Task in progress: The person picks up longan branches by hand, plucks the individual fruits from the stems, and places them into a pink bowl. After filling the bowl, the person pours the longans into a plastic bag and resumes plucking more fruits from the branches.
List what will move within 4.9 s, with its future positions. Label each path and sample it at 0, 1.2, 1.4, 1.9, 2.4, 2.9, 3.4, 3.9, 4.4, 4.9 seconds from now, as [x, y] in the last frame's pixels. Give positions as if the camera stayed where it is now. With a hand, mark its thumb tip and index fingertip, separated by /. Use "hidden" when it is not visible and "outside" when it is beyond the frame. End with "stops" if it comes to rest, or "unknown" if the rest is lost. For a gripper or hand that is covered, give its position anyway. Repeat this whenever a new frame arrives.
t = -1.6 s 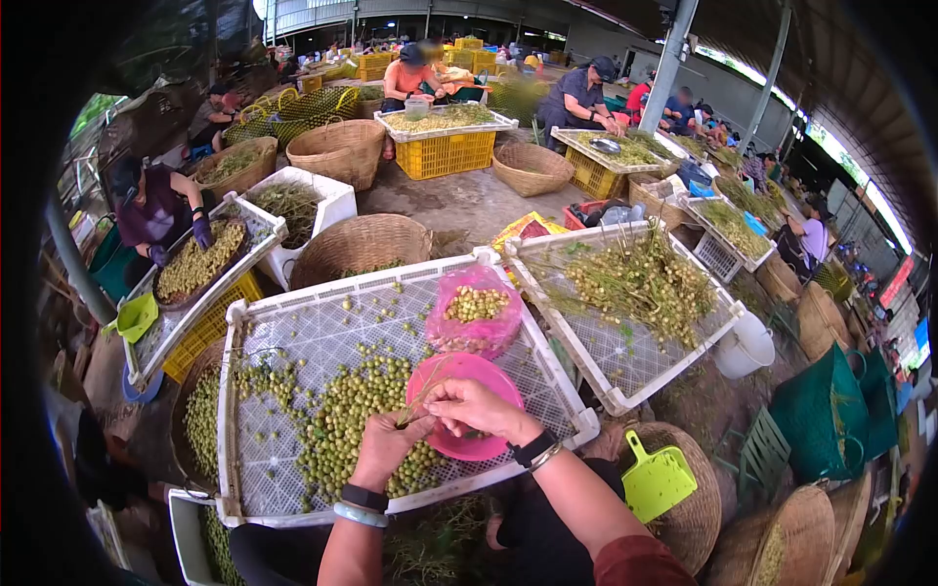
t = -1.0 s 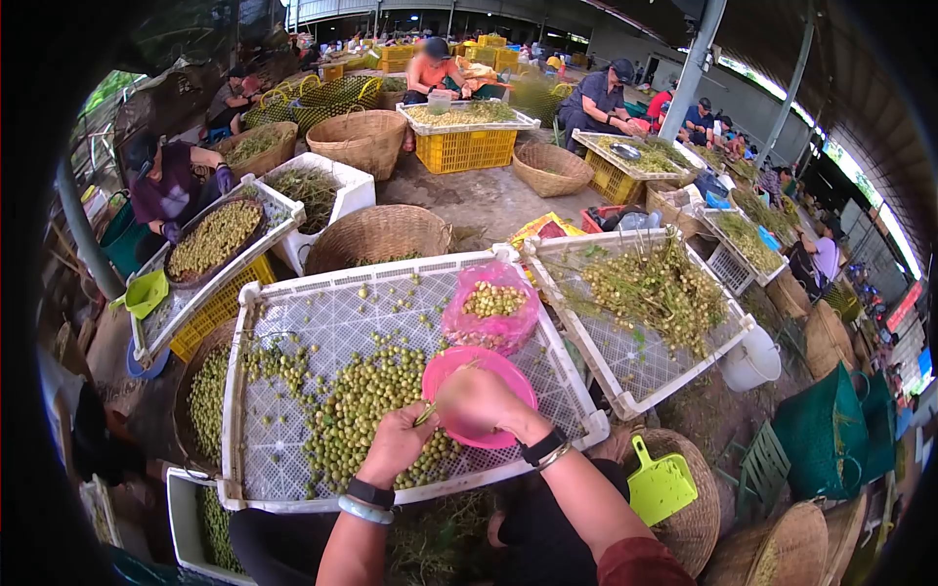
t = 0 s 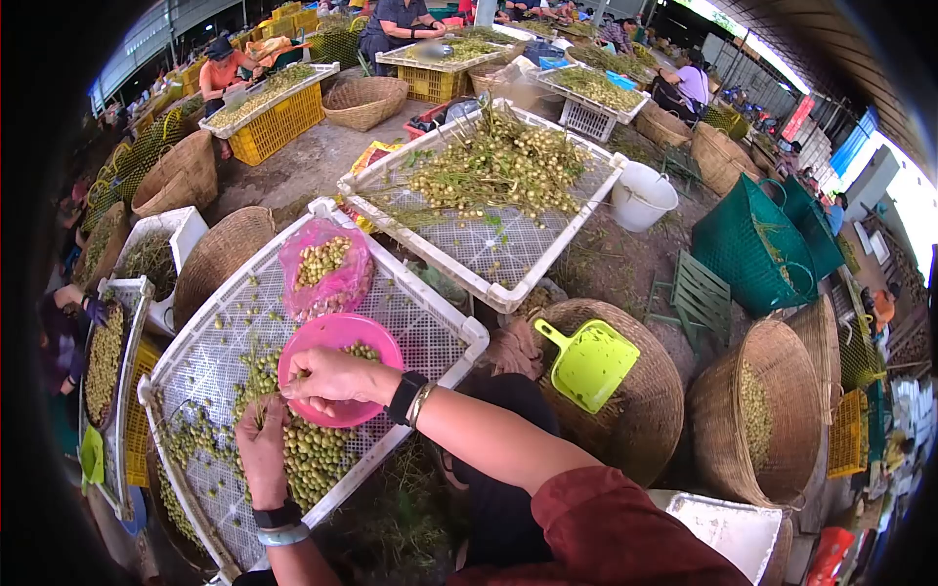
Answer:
thin green longan branch: [273, 401] [260, 440] [262, 443] [247, 445] [228, 433] [212, 413] [229, 392] [234, 428] [267, 462] [384, 512]
left hand: [274, 403]/[284, 404] [238, 424]/[249, 431] [245, 428]/[256, 437] [265, 431]/[270, 427] [251, 426]/[257, 421] [248, 416]/[249, 403] [258, 416]/[263, 408] [249, 421]/[253, 416] [292, 481]/[300, 473] [386, 539]/[370, 519]
right hand: [287, 392]/[299, 395] [272, 391]/[272, 401] [264, 405]/[266, 409] [260, 418]/[269, 417] [263, 441]/[269, 437] [251, 408]/[264, 408] [264, 407]/[270, 405] [267, 392]/[272, 388] [276, 381]/[278, 376] [309, 449]/[285, 424]

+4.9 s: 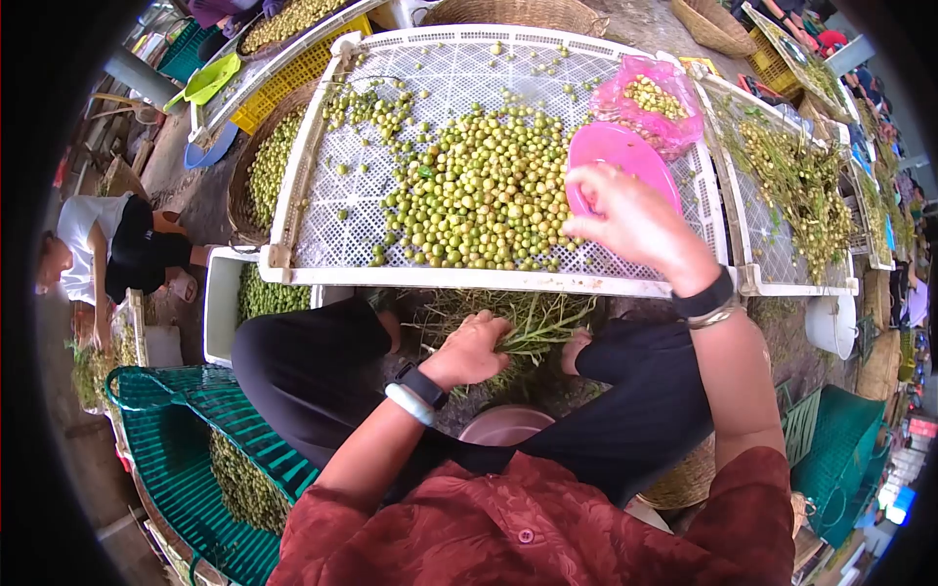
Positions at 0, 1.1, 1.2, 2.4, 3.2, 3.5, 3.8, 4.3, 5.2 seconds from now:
pink plastic bowl: [624, 179] [663, 214] stops
left hand: [506, 359]/[505, 327] [463, 190]/[466, 198] [476, 186]/[484, 191] [509, 188]/[517, 201] [572, 200]/[576, 215] [555, 200]/[558, 218] [534, 233]/[539, 247] [488, 329]/[486, 320] [505, 168]/[514, 167]
right hand: [578, 226]/[576, 182] [513, 157]/[507, 160] [514, 170]/[508, 164] [525, 190]/[520, 185] [598, 200]/[593, 191] [631, 194]/[636, 180] [536, 223]/[536, 220] [565, 149]/[565, 154] [516, 165]/[518, 173]

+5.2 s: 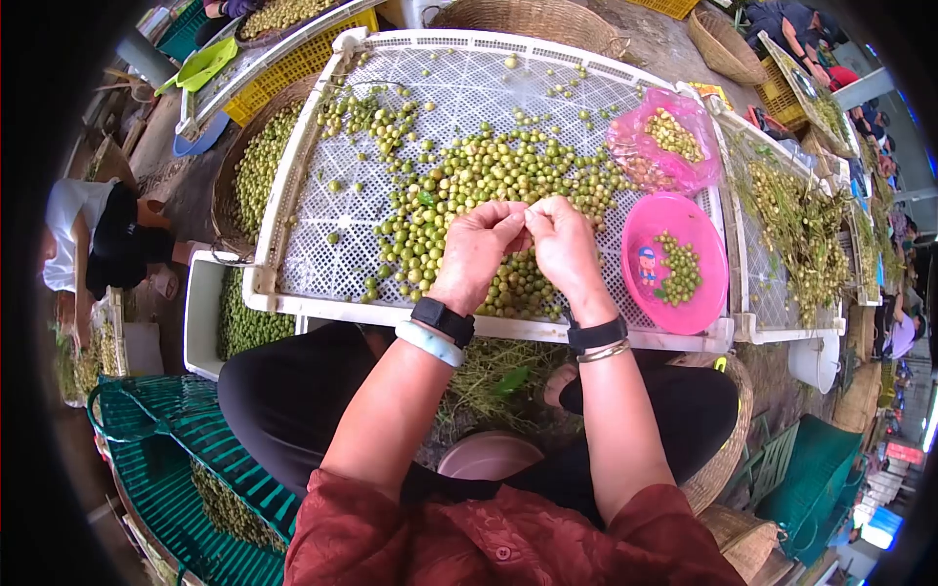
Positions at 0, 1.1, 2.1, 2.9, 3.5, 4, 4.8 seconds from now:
left hand: [520, 214]/[528, 211] [415, 200]/[414, 194] [459, 393]/[453, 388] [464, 246]/[433, 246] [439, 150]/[448, 143] [431, 121]/[440, 121] [454, 180]/[453, 173]
right hand: [530, 209]/[531, 217] [536, 157]/[548, 157] [495, 129]/[481, 130] [479, 135]/[471, 129] [483, 116]/[477, 119] [471, 106]/[467, 119] [466, 171]/[445, 171]

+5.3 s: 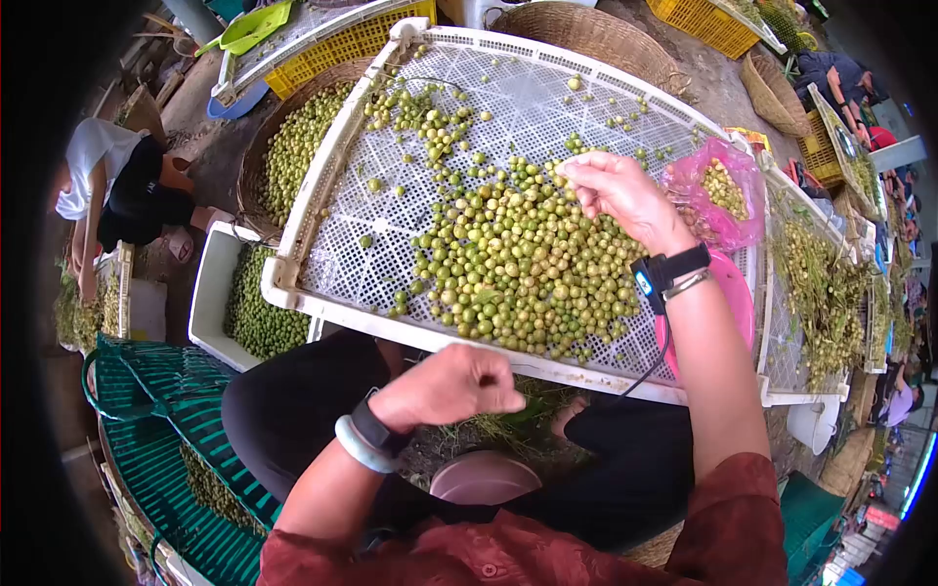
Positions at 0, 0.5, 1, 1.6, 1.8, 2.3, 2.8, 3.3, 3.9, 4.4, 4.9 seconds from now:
left hand: [518, 404]/[500, 403] [495, 431]/[499, 417] [438, 189]/[437, 187] [463, 207]/[469, 212] [470, 236]/[475, 244] [456, 266]/[445, 283] [426, 252]/[432, 239] [427, 221]/[428, 228] [453, 229]/[453, 236] [465, 219]/[460, 226] [458, 238]/[436, 256]
right hand: [569, 173]/[560, 179] [514, 141]/[518, 136] [484, 242]/[483, 249] [501, 207]/[485, 219] [479, 241]/[482, 237] [498, 275]/[511, 283] [531, 165]/[527, 162] [521, 178]/[531, 176] [527, 178]/[535, 175] [477, 203]/[471, 215] [478, 166]/[474, 171]

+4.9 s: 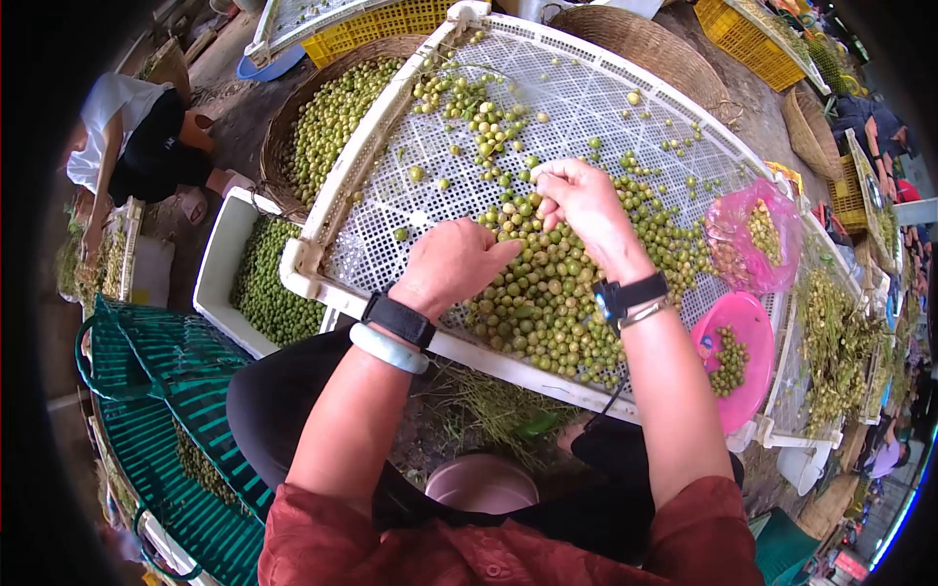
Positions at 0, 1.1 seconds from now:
left hand: [510, 251]/[482, 265] [482, 155]/[480, 153]
right hand: [540, 175]/[534, 179] [516, 188]/[514, 182]

